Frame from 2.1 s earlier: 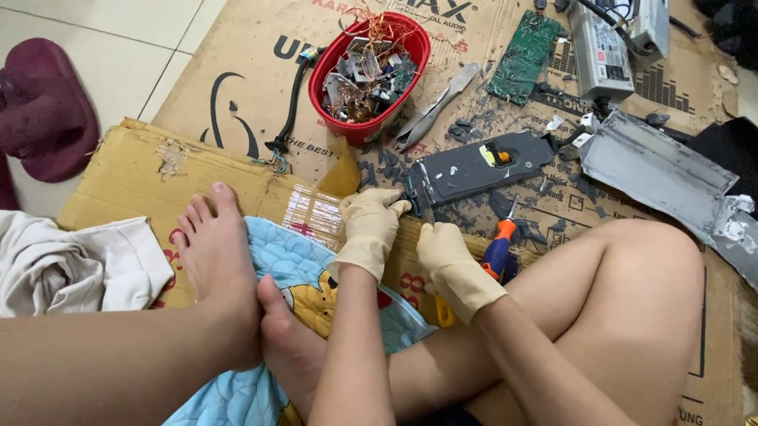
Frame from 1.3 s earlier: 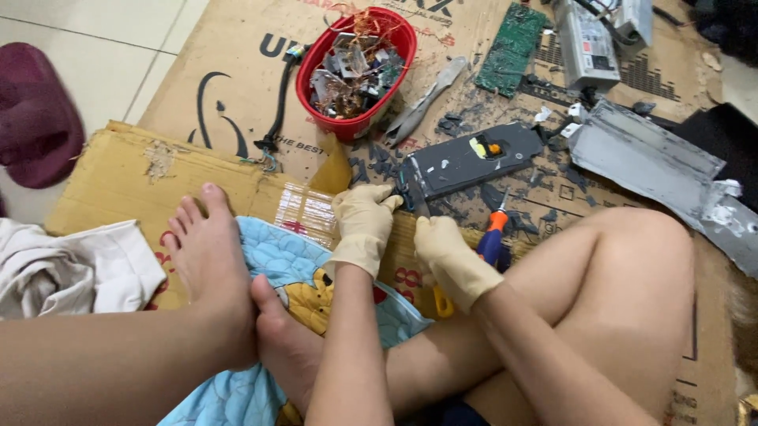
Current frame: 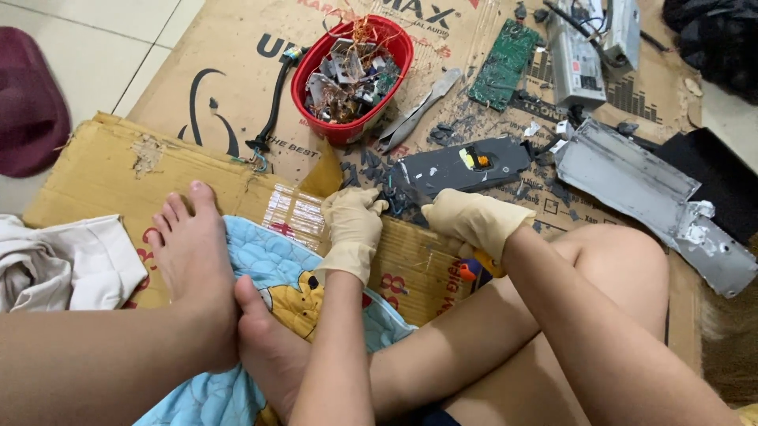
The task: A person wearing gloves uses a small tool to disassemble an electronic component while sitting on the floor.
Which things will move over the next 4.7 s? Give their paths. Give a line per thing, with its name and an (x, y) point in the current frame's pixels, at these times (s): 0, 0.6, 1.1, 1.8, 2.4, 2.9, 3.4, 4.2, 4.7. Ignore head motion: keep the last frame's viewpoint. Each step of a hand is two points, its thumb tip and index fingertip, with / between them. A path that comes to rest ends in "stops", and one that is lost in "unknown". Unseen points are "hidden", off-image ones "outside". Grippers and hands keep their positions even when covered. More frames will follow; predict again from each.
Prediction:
dark gray potted electronic module: (459, 169) (460, 170) (454, 172) (449, 168) (442, 167) (451, 172) (456, 173) (456, 178) (457, 182)
knife with yellow handle: (448, 225) (442, 234) (444, 220) (441, 219) (439, 209) (406, 201) (443, 222) (464, 238) (459, 224)
right hand: (430, 211)/(439, 241) (427, 224)/(433, 234) (433, 224)/(439, 216) (421, 212)/(433, 216) (420, 211)/(429, 209) (411, 221)/(415, 237) (410, 208)/(420, 223) (456, 222)/(446, 238) (443, 196)/(451, 214)

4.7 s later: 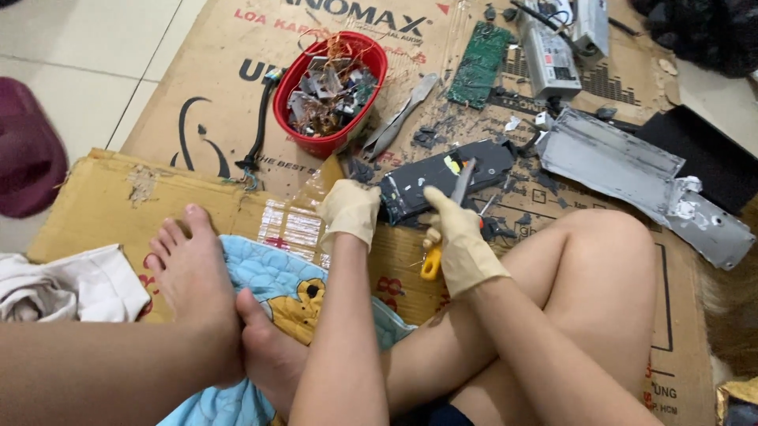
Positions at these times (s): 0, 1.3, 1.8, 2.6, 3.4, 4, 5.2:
dark gray potted electronic module: (445, 179) (492, 150) (484, 156) (480, 155) (468, 159) (467, 154) (463, 157)
knife with yellow handle: (448, 220) (491, 196) (486, 200) (485, 199) (483, 197) (483, 192) (478, 194)
left hand: (373, 190)/(366, 195) (466, 153)/(446, 160) (432, 151)/(435, 165) (402, 179)/(379, 139) (440, 203)/(428, 189) (457, 189)/(441, 205) (459, 192)/(447, 197)
right hand: (430, 194)/(440, 211) (513, 151)/(494, 184) (497, 159)/(479, 173) (494, 160)/(482, 176) (480, 154)/(477, 174) (473, 152)/(474, 174) (464, 157)/(470, 178)

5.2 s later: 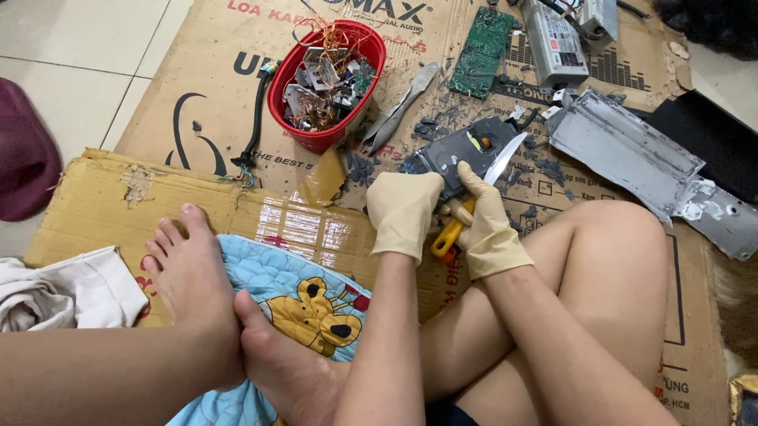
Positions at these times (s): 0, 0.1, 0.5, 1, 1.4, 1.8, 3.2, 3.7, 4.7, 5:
dark gray potted electronic module: (462, 157) (461, 156) (460, 157) (461, 161) (456, 143) (444, 125) (451, 164) stops
knife with yellow handle: (477, 196) (477, 196) (482, 192) (482, 197) (470, 212) (485, 171) (438, 223) (422, 229) (420, 232) (418, 235)
left hand: (458, 194)/(446, 198) (455, 194)/(442, 197) (453, 198)/(437, 197) (418, 175)/(415, 203) (395, 153)/(417, 177) (397, 158)/(424, 154) (398, 216)/(392, 208) (395, 216)/(390, 207) (370, 196)/(382, 174) (372, 195)/(400, 169)
right hand: (463, 157)/(470, 179) (465, 159)/(471, 181) (467, 156)/(472, 181) (467, 158)/(467, 173) (469, 196)/(459, 225) (494, 166)/(469, 194) (430, 223)/(440, 218) (433, 259)/(436, 254) (436, 274)/(435, 267) (426, 278)/(426, 269)

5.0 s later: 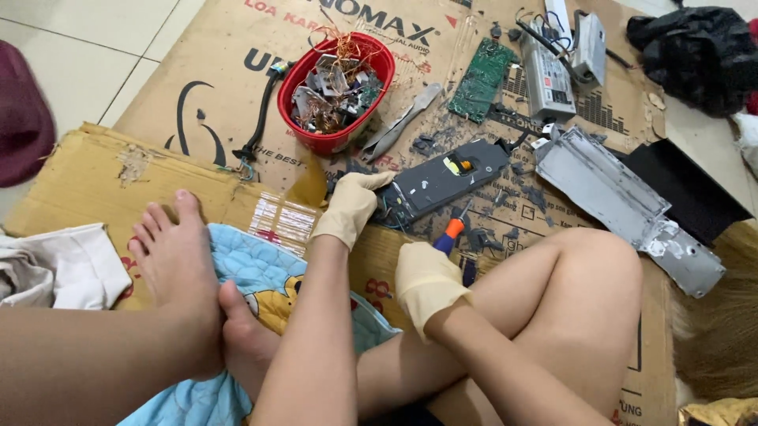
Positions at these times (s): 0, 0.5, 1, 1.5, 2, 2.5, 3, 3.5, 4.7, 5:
dark gray potted electronic module: (444, 180) (442, 180) (443, 180) (443, 181) (446, 181) (438, 180) (460, 176) (460, 176) (473, 153) (467, 158)
knife with yellow handle: (410, 240) (423, 240) (430, 241) (436, 251) (423, 240) (431, 252) (517, 235) (495, 237) (500, 196) (489, 202)
left hand: (370, 197)/(398, 174) (364, 201)/(391, 173) (367, 205)/(394, 177) (369, 204)/(391, 175) (373, 203)/(396, 176) (378, 196)/(385, 175) (359, 184)/(361, 190) (420, 219)/(408, 210) (462, 163)/(451, 171) (451, 177)/(429, 175)
right hand: (415, 282)/(415, 274) (424, 241)/(432, 258) (419, 246)/(428, 259) (408, 243)/(418, 256) (412, 249)/(420, 258) (416, 239)/(424, 262) (486, 206)/(501, 235) (475, 207)/(462, 219) (498, 142)/(498, 170) (480, 152)/(486, 179)

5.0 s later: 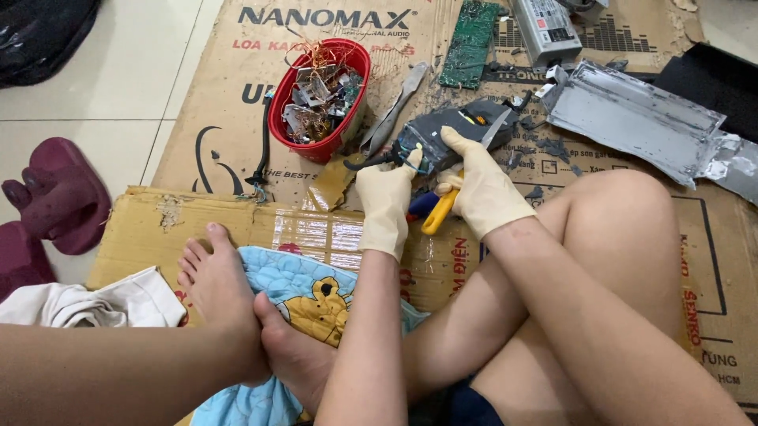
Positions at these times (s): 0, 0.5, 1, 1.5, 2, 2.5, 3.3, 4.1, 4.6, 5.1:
dark gray potted electronic module: (454, 133) (455, 137) (459, 143) (457, 142) (458, 146) (455, 147) (485, 135) (517, 125) (519, 133) (481, 132)
knife with yellow handle: (465, 173) (465, 183) (462, 192) (467, 194) (470, 192) (468, 188) (499, 184) (521, 181) (530, 180) (494, 178)
left hand: (424, 157)/(406, 161) (420, 174)/(408, 176) (426, 182)/(424, 192) (421, 191)/(421, 198) (423, 191)/(426, 202) (427, 182)/(425, 197) (455, 167)/(453, 170) (512, 147)/(522, 151) (520, 151)/(531, 153) (450, 170)/(451, 185)
right hand: (443, 125)/(458, 150) (442, 139)/(455, 162) (435, 154)/(446, 177) (435, 145)/(444, 169) (450, 151)/(452, 172) (447, 146)/(454, 171) (499, 122)/(491, 155) (556, 119)/(534, 137) (566, 130)/(542, 143) (494, 131)/(491, 142)

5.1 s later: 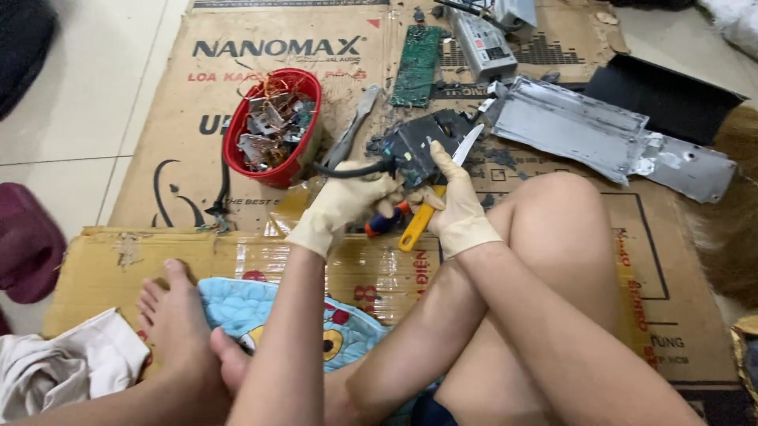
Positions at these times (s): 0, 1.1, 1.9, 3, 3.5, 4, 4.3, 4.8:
dark gray potted electronic module: (429, 144) (389, 168) (374, 171) (366, 172) (363, 167) (372, 168) (378, 165) (380, 163)
knife with yellow handle: (439, 188) (419, 198) (404, 219) (395, 229) (404, 227) (408, 222) (401, 219) (362, 194)
left hand: (393, 184)/(395, 198) (330, 187)/(340, 217) (320, 194)/(334, 222) (313, 195)/(328, 223) (306, 193)/(326, 224) (323, 196)/(332, 215) (327, 198)/(333, 217) (331, 199)/(331, 215)
right hand: (434, 144)/(433, 154) (390, 174)/(390, 197) (371, 189)/(355, 210) (374, 178)/(382, 225) (378, 188)/(366, 214) (392, 185)/(376, 199) (387, 188)/(370, 203) (353, 196)/(358, 216)

